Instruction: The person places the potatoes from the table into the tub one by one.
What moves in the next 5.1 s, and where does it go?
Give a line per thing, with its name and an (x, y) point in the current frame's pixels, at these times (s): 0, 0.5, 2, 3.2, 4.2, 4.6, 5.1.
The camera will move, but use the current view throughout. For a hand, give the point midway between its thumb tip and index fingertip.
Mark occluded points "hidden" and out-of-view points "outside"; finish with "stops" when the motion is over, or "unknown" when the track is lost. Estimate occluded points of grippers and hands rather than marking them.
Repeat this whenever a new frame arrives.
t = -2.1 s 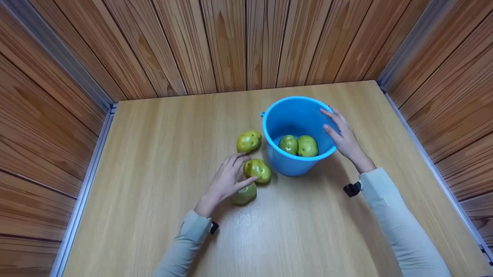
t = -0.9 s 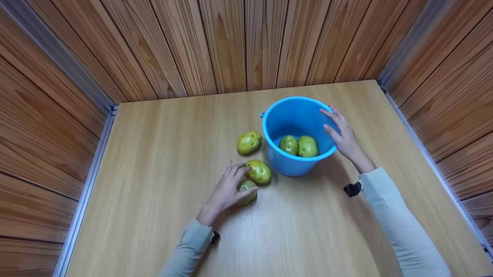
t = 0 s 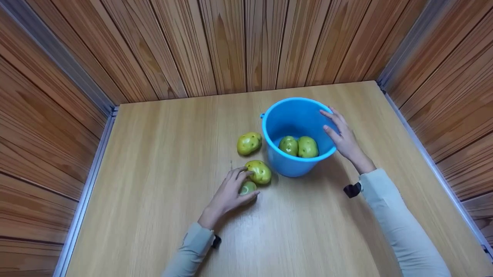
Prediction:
dull green potato: (246, 191) (246, 191) (245, 191) (246, 190) (244, 183) (244, 181) (244, 179)

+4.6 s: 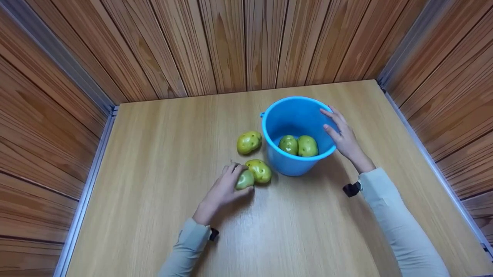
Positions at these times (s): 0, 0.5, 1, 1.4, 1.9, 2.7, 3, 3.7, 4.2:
dull green potato: (244, 180) (244, 178) (245, 176) (247, 174) (248, 172) (249, 167) (249, 166) (249, 160) (250, 157)
left hand: (254, 178) (254, 175) (255, 173) (257, 171) (258, 169) (259, 166) (260, 164) (259, 158) (261, 156)

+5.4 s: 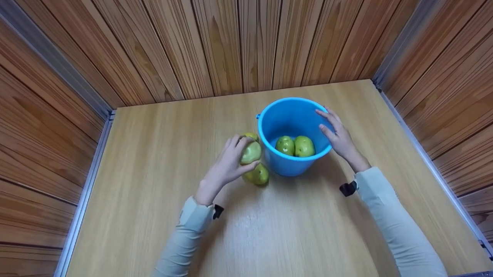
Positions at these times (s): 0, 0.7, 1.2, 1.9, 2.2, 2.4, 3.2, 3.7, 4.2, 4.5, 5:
dull green potato: (250, 153) (251, 147) (254, 144) (258, 139) (260, 139) (261, 138) (267, 134) (272, 131) (276, 130) (279, 130) (283, 131)
left hand: (260, 151) (263, 146) (264, 142) (269, 138) (271, 137) (272, 137) (278, 133) (282, 130) (287, 129) (290, 129) unknown

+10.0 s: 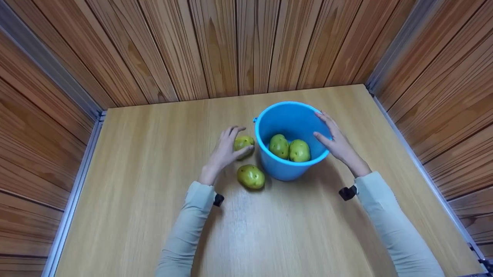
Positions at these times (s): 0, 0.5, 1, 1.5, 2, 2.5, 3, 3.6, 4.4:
left hand: (252, 137) (250, 137) (248, 138) (246, 139) (248, 141) (249, 143) (249, 143) (249, 143) (243, 142)

